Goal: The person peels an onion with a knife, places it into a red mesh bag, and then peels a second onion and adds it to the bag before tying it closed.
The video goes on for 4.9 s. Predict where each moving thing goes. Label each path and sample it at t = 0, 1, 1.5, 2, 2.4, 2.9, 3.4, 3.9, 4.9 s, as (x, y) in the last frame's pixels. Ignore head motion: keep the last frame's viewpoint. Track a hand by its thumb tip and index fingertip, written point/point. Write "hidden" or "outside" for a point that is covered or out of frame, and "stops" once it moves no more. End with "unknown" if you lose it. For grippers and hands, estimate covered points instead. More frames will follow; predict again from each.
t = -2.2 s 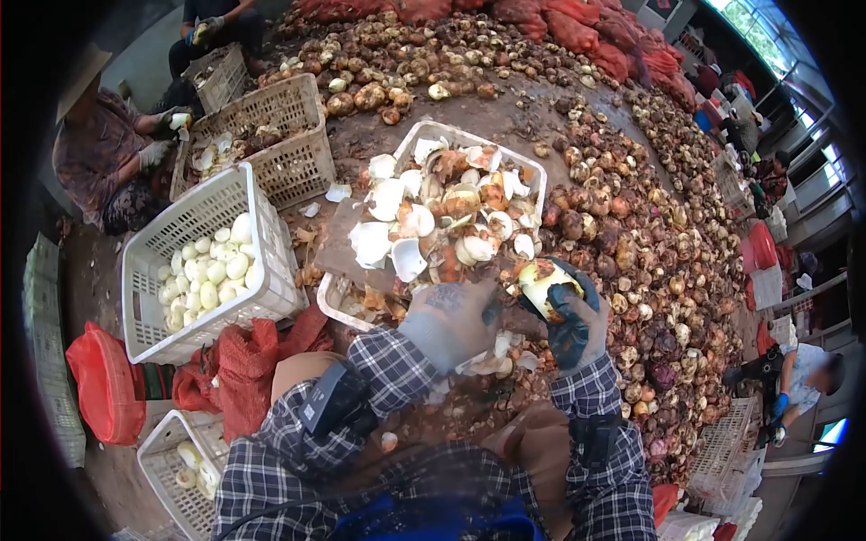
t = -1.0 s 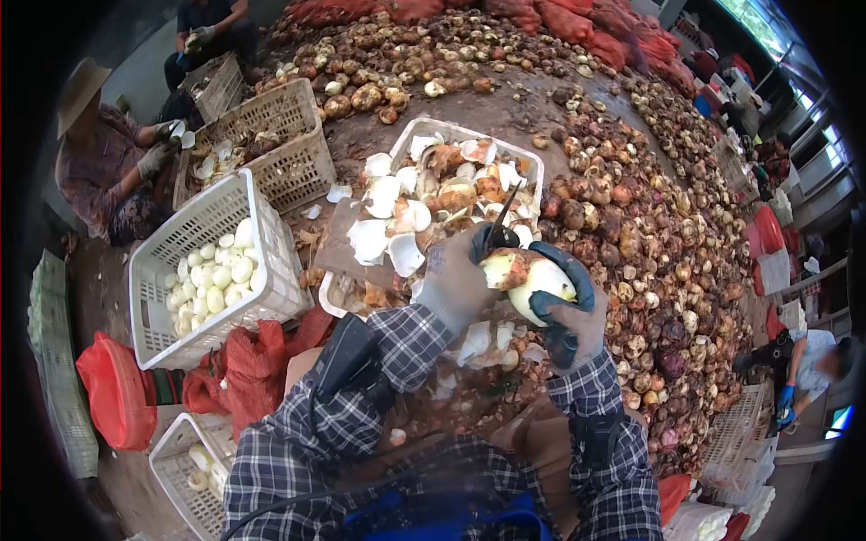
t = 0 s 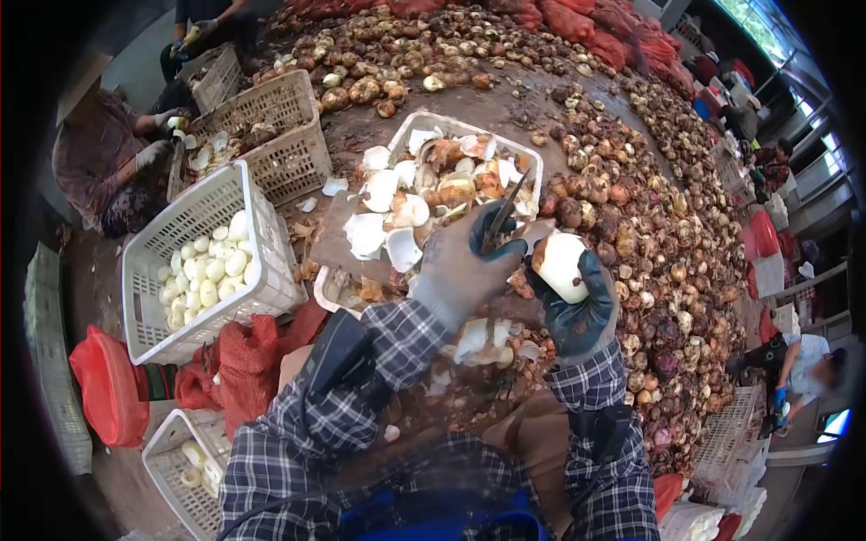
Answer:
white onion: (564, 266) (514, 276) (520, 242) (526, 255) (522, 255) (511, 254) (519, 267) (567, 259) hidden
wooden-handled knife: (494, 229) (445, 243) (442, 248) (449, 238) (454, 231) (461, 221) (483, 243) (478, 247) (467, 254)
left hand: (523, 257)/(511, 220) (469, 235)/(472, 234) (465, 234)/(465, 229) (488, 236)/(469, 195) (495, 258)/(488, 219) (477, 235)/(466, 224) (493, 244)/(478, 232) (487, 238)/(481, 215) (523, 255)/(515, 252)
right hand: (592, 262)/(570, 240) (525, 278)/(516, 237) (495, 261)/(530, 214) (544, 252)/(524, 226) (516, 277)/(524, 237) (499, 274)/(521, 227) (500, 291)/(527, 224) (616, 243)/(542, 218) outside

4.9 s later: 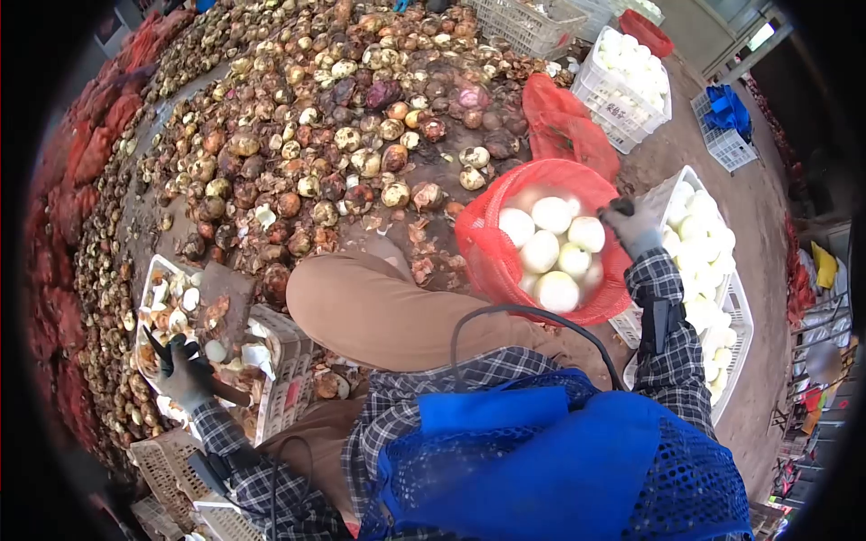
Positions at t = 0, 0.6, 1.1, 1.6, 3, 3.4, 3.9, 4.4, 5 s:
red mesh bag of peeled onions: (547, 243) (554, 211) (554, 211) (554, 211) (554, 211) (554, 211) (554, 211) (577, 228) (575, 229)
left hand: (172, 339)/(178, 337) (176, 389)/(167, 396) (162, 368)/(151, 380) (295, 349)/(289, 347) (211, 304)/(218, 313) (286, 163)/(291, 175) (437, 229)/(431, 216) (489, 217)/(484, 222) (483, 217)/(475, 223)
right hand: (602, 212)/(616, 206) (285, 276)/(264, 256) (268, 342)/(259, 311) (321, 345)/(324, 340) (428, 194)/(424, 210) (546, 333)/(538, 345) (535, 312)/(522, 324) (560, 283)/(563, 289) (596, 287)/(598, 293)

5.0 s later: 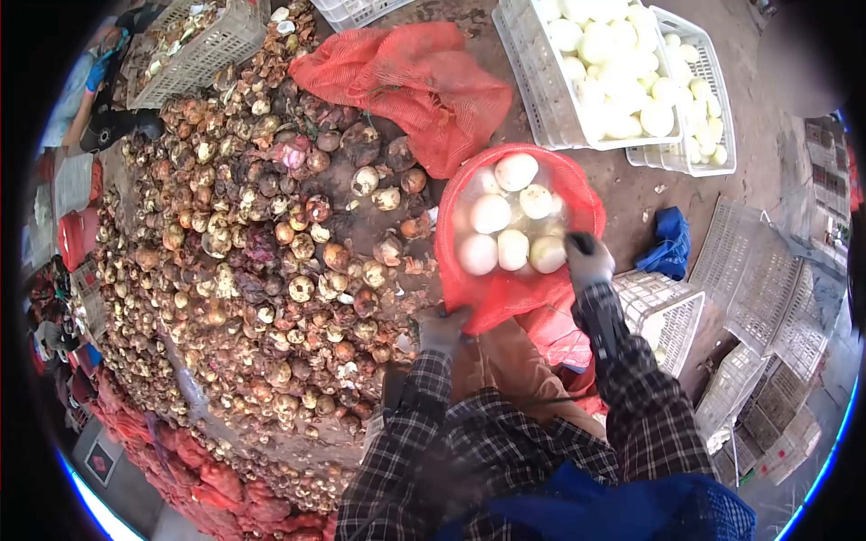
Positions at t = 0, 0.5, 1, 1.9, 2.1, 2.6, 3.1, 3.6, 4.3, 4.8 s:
red mesh bag of peeled onions: (517, 233) (521, 239) (508, 228) (513, 230) (506, 235) (503, 235) (497, 230) (506, 225) (539, 226) (532, 228)
left hand: (467, 309)/(464, 307) (470, 331)/(464, 329) (465, 330)/(461, 313) (485, 332)/(470, 328) (482, 331)/(470, 327) (471, 333)/(464, 330) (482, 317)/(477, 310) (475, 327)/(471, 321) (529, 244)/(536, 213) (532, 244)/(547, 217)
right hand: (568, 241)/(572, 234) (559, 303)/(561, 311) (535, 233)/(541, 218) (593, 213)/(598, 213) (551, 211)/(556, 204) (545, 210)/(549, 205) (527, 197)/(529, 185) (560, 166)/(556, 164) (632, 227)/(612, 218) (606, 244)/(604, 252)

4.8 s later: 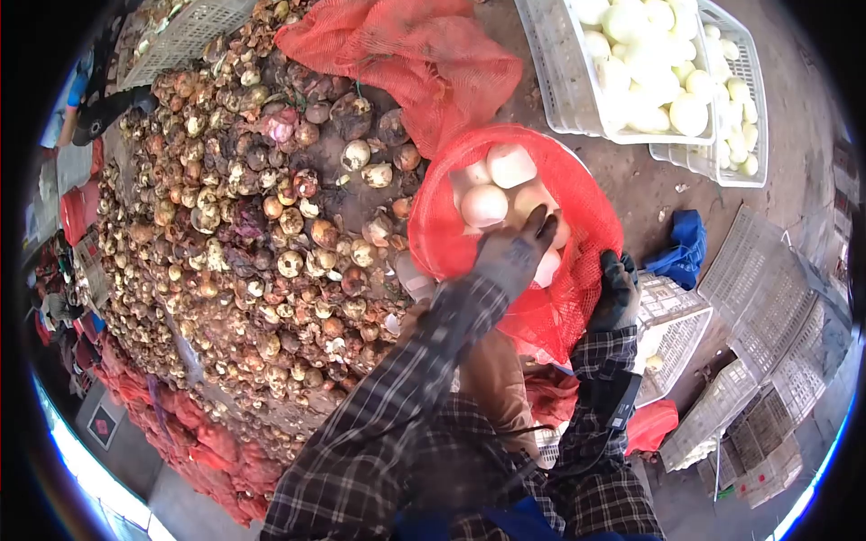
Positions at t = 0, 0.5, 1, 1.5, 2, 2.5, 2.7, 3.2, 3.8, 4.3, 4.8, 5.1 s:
red mesh bag of peeled onions: (522, 235) (522, 234) (516, 240) (519, 256) (525, 284) (503, 270) (508, 272) (569, 337) (508, 261) (495, 237) (551, 290) (541, 272)
left hand: (524, 248)/(546, 218) (521, 249)/(537, 220) (431, 260)/(396, 236) (436, 275)/(437, 270) (426, 337)/(431, 318) (424, 385)/(418, 375) (484, 326)/(471, 313) (511, 368)/(523, 359) (493, 445)/(478, 419) (508, 348)/(475, 330) (511, 375)/(498, 352) (511, 367)/(502, 346)
right hand: (610, 263)/(606, 271) (607, 266)/(611, 268) (618, 267)/(617, 254) (605, 309)/(599, 267) (614, 338)/(613, 310) (468, 391)/(487, 386) (440, 427)/(462, 416) (503, 485)/(514, 471) (468, 359)/(474, 349) (465, 370)/(466, 366) (476, 439)/(468, 425) (466, 422)/(461, 408)

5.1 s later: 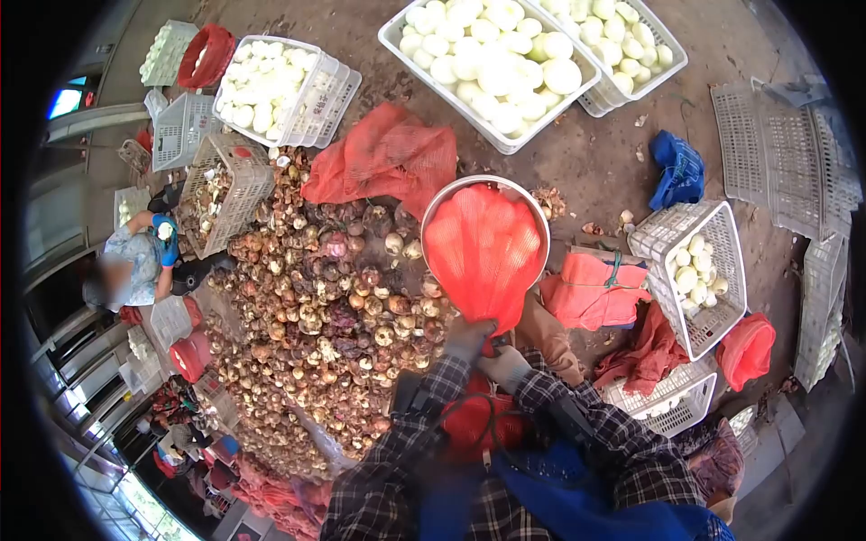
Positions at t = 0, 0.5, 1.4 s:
left hand: (493, 321)/(491, 313) (493, 325)/(491, 323) (482, 363)/(479, 358)
right hand: (472, 364)/(475, 360) (506, 350)/(513, 350) (447, 324)/(445, 310)

